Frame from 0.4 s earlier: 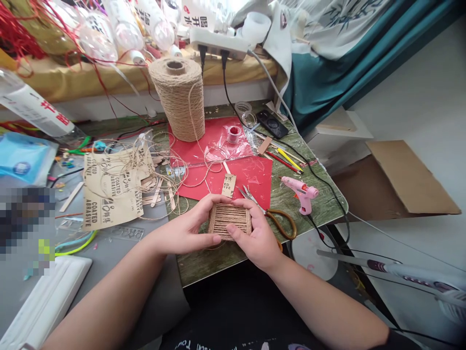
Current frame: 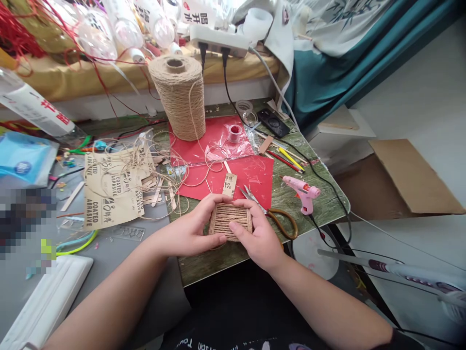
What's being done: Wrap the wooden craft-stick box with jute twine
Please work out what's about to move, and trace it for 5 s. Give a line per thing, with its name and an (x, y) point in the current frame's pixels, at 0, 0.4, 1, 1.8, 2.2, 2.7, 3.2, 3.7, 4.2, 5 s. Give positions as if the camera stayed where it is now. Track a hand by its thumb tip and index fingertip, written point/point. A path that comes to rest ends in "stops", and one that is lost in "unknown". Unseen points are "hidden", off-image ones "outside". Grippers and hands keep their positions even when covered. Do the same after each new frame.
left hand: (225, 237)/(232, 201) (222, 205)/(226, 203) (195, 183)/(187, 187) (201, 187)/(198, 182) (203, 197)/(193, 194) (202, 198)/(187, 195) (192, 190)/(185, 185) (189, 187)/(189, 175) (193, 195)/(191, 206) (282, 344)/(317, 347)
right hand: (233, 221)/(236, 204) (235, 212)/(231, 207) (271, 201)/(273, 203) (303, 239)/(301, 238) (299, 255)/(293, 251) (292, 267)/(293, 263) (289, 256)/(285, 252) (301, 256)/(297, 266) (278, 233)/(277, 232) (302, 308)/(297, 305)

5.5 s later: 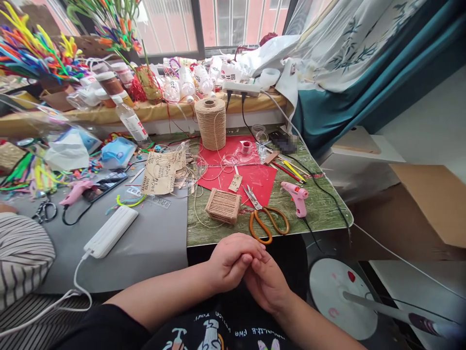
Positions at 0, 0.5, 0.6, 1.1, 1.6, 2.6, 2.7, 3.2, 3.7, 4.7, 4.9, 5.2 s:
twine-wrapped craft-stick box: (224, 205) (224, 205) (224, 205) (224, 205) (224, 205) (220, 222) (217, 222) (221, 218) (225, 221) (218, 231) (221, 231) (217, 227)
left hand: (249, 255)/(265, 259) (239, 228)/(254, 239) (241, 236)/(254, 230) (224, 224)/(231, 248) (207, 215)/(199, 191) (209, 202)/(214, 198) (205, 202)/(211, 199) (203, 213)/(208, 204) (208, 238)/(213, 208) (210, 261)/(213, 203) (213, 265)/(216, 204) (208, 248)/(213, 203)
right hand: (252, 262)/(246, 250) (252, 271)/(242, 239) (254, 262)/(244, 237) (235, 276)/(228, 249) (245, 219)/(249, 204) (236, 210)/(233, 200) (231, 212)/(228, 202) (239, 220)/(240, 202) (245, 233)/(245, 199) (225, 259)/(233, 200) (224, 260)/(234, 202) (219, 263)/(234, 198)

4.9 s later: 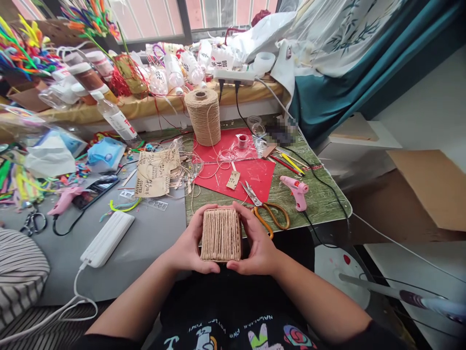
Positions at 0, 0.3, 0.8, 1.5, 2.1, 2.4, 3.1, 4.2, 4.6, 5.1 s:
twine-wrapped craft-stick box: (221, 234) (218, 229) (225, 223) (220, 218) (225, 220) (218, 219) (223, 225) (226, 231) (226, 234) (212, 195)
left hand: (216, 273)/(215, 207) (209, 255)/(211, 206) (198, 232)/(211, 196) (222, 229)/(212, 199) (221, 227)/(210, 201) (210, 215)/(205, 198) (210, 230)/(212, 205) (213, 259)/(210, 204) (206, 244)/(211, 204) (194, 186)/(197, 176)
right hand: (227, 267)/(234, 204) (222, 269)/(234, 201) (229, 247)/(239, 202) (229, 227)/(224, 219) (257, 211)/(255, 211) (275, 200)/(268, 214) (244, 229)/(237, 203) (240, 241)/(241, 201) (240, 238)/(239, 205) (222, 208)/(232, 186)

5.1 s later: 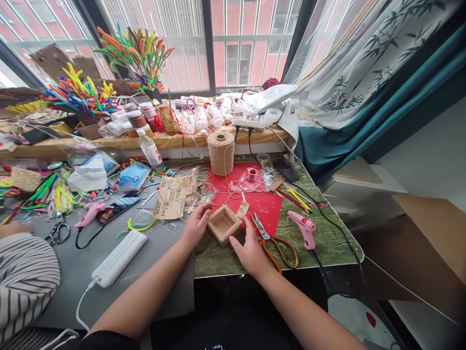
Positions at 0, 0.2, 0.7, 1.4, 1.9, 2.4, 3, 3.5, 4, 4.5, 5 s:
twine-wrapped craft-stick box: (225, 225) (223, 226) (218, 197) (224, 214) (221, 223) (226, 220) stops
orange-handled scissors: (270, 240) (270, 240) (270, 240) (270, 240) (270, 240) (263, 237) (270, 222) (275, 223) stops
pink hot glue gun: (304, 227) (304, 227) (304, 227) (304, 227) (304, 227) (304, 227) (304, 227) (304, 227) (304, 227) (304, 227) (308, 217)
length of jute twine: (210, 233) (210, 233) (210, 233) (210, 233) (210, 233) (210, 233) (193, 234) (203, 252) (203, 262) (207, 260) (207, 257)
left hand: (211, 214)/(213, 205) (223, 249)/(203, 212) (208, 200)/(203, 189) (223, 231)/(215, 204) (205, 204)/(208, 199) (212, 207)/(216, 202) (208, 202)/(209, 201) (208, 201)/(205, 202) (209, 203)/(212, 201) (211, 203)/(211, 200) (206, 201)/(204, 202)
right hand: (233, 238)/(243, 217) (238, 246)/(243, 225) (240, 242)/(243, 245) (230, 230)/(248, 209) (219, 239)/(233, 213) (260, 262)/(267, 241) (265, 241)/(273, 229) (253, 238)/(251, 238) (253, 236)/(248, 233) (262, 243)/(261, 243) (308, 228)/(312, 216)

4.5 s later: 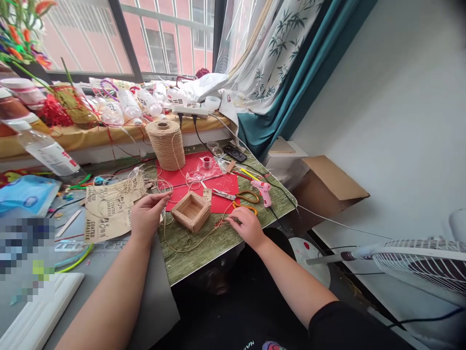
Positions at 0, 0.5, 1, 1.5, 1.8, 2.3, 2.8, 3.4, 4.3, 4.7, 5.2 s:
twine-wrapped craft-stick box: (191, 211) (191, 211) (191, 211) (191, 211) (191, 211) (191, 211) (191, 211) (191, 211) (192, 212) (196, 221) (196, 222)
pink hot glue gun: (263, 190) (260, 186) (246, 181) stops
length of jute twine: (182, 251) (182, 250) (183, 249) (185, 250) (184, 250) (188, 251) (186, 247) (173, 188) (187, 194) (198, 203) (197, 204)
left hand: (169, 197)/(168, 195) (163, 197)/(160, 199) (157, 190)/(158, 196) (162, 192)/(165, 194) (149, 191)/(155, 204) (161, 194)/(165, 195) (156, 196)/(161, 204) (152, 194)/(160, 199) (176, 201)/(175, 198) (180, 204)/(176, 212) (182, 207)/(184, 208)
right hand: (232, 219)/(231, 219) (263, 195)/(263, 184) (251, 188)/(249, 178) (253, 187)/(250, 180) (254, 199)/(250, 194) (220, 228)/(222, 229) (217, 228)/(208, 229) (182, 186)/(182, 186) (206, 208)/(210, 203) (206, 204)/(207, 202) (204, 202)/(202, 203)

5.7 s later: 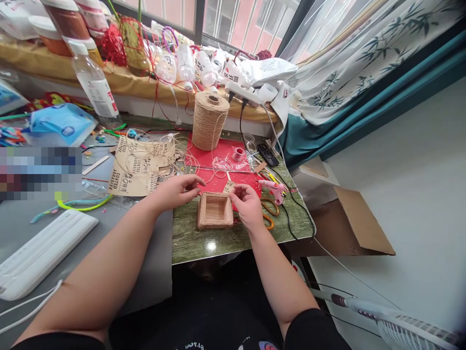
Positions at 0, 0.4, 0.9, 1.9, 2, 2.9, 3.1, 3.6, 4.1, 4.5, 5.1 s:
twine-wrapped craft-stick box: (215, 211) (215, 211) (215, 211) (216, 214) (216, 213) (216, 213) (216, 213) (217, 212) (214, 210) (219, 211) (209, 183)
length of jute twine: (216, 193) (215, 193) (217, 194) (214, 197) (215, 197) (215, 195) (215, 196) (222, 196) (232, 194) (234, 193) (239, 189)
left hand: (200, 191)/(204, 188) (201, 190)/(204, 192) (205, 194)/(204, 196) (202, 198)/(204, 198) (202, 199)/(205, 198) (201, 199)/(200, 198) (200, 199)/(200, 199) (205, 238)/(218, 189) (209, 213)/(215, 186) (207, 230)/(219, 191) (188, 181)/(204, 168)
right hand: (231, 194)/(235, 189) (231, 195)/(235, 190) (229, 196)/(232, 189) (230, 196)/(225, 196) (229, 198)/(224, 197) (230, 197)/(226, 195) (230, 196)/(226, 196) (231, 197)/(229, 196) (239, 191)/(236, 192) (243, 189)/(240, 191) (244, 189)/(241, 191)

